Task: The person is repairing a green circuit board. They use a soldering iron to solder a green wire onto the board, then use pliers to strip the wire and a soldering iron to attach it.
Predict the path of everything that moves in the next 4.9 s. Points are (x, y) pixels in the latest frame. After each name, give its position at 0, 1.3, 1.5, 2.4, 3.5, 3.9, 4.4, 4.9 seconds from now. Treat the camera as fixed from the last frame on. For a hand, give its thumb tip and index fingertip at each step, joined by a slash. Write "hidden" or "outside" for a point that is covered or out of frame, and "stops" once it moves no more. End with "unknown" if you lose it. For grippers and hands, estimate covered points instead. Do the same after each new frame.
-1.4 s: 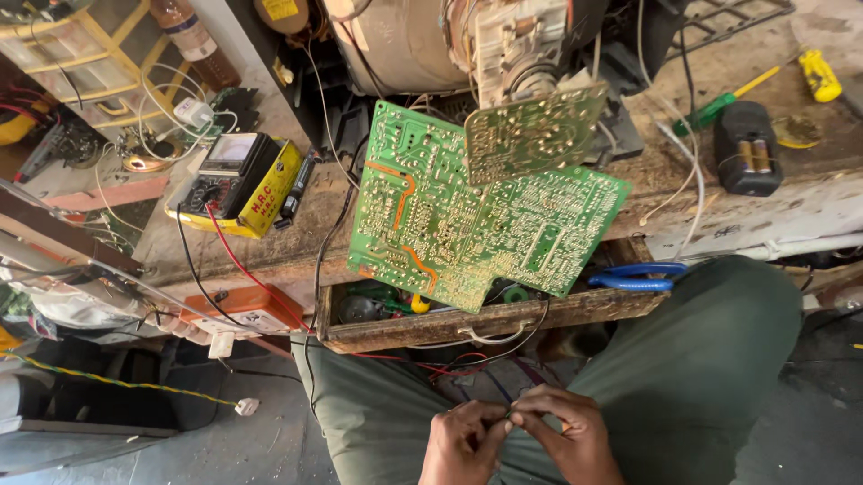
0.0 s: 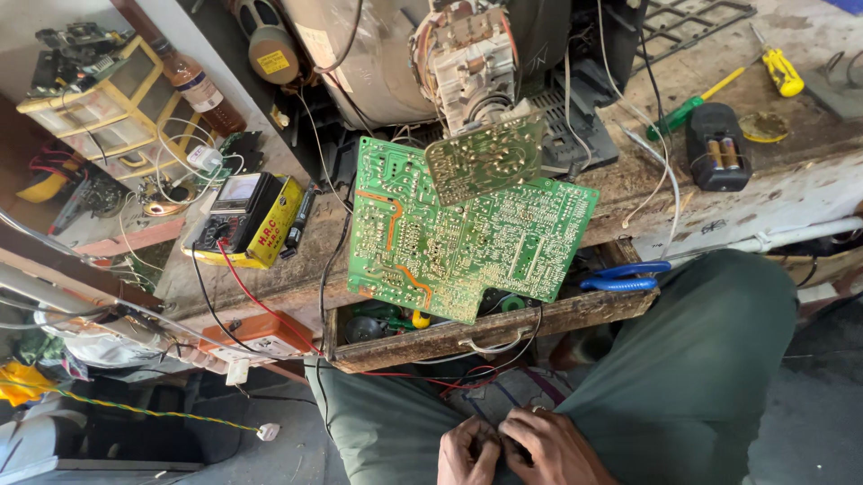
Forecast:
short green wire: hidden hidden hidden (469, 400) (502, 437) (497, 430) (501, 423) (544, 376)
small round yellow flux tin: (763, 127) (763, 127) (763, 127) (763, 127) (763, 127) (763, 127) (789, 94) (586, 343)
left hand: (488, 439)/(488, 446) (503, 462)/(488, 458) (499, 455)/(491, 451) (458, 399)/(462, 406) (498, 450)/(491, 444) (493, 435)/(484, 429) (499, 424)/(488, 419) (538, 390)/(528, 399)
right hand: (514, 461)/(506, 428) (505, 479)/(504, 453) (504, 478)/(494, 442) (496, 420)/(492, 396) (531, 439)/(516, 422) (781, 154)/(813, 131) (772, 103)/(827, 60) (586, 373)/(617, 307)

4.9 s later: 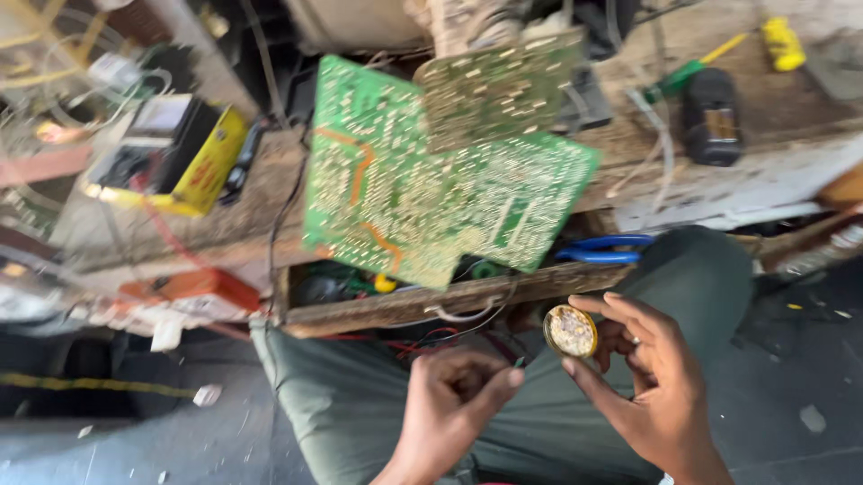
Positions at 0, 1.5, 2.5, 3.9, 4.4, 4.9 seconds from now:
short green wire: (519, 362) hidden (497, 352) (487, 338) stops
small round yellow flux tin: (570, 330) (519, 367) (786, 69) (747, 92) stops
left hand: (513, 378)/(500, 386) (504, 356)/(503, 365) (494, 361)/(488, 366) (483, 346)/(481, 346) stops
right hand: (569, 364)/(611, 294) (522, 395)/(544, 331) (768, 81)/(826, 42) outside outside outside

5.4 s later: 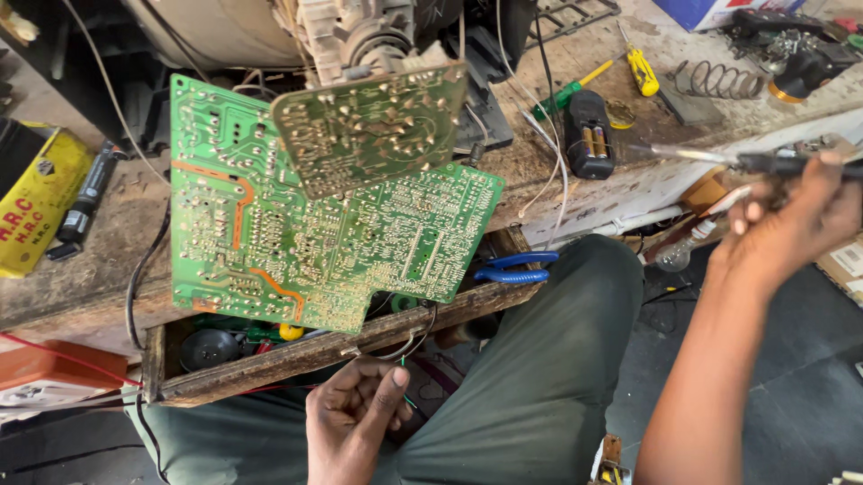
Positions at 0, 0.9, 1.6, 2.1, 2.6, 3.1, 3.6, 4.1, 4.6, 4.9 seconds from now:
black-handled soldering iron: (750, 162) (714, 82) (712, 72) (743, 105) (739, 105) (757, 151) (550, 313) (507, 334) stops
right hand: (824, 160)/(797, 179) (759, 72)/(747, 85) (766, 46)/(756, 54) (796, 86)/(783, 94) (791, 91)/(780, 101) (840, 138)/(815, 141) (599, 301)/(581, 322) (545, 311)/(530, 334) (538, 312)/(524, 334) (536, 313)/(522, 328)

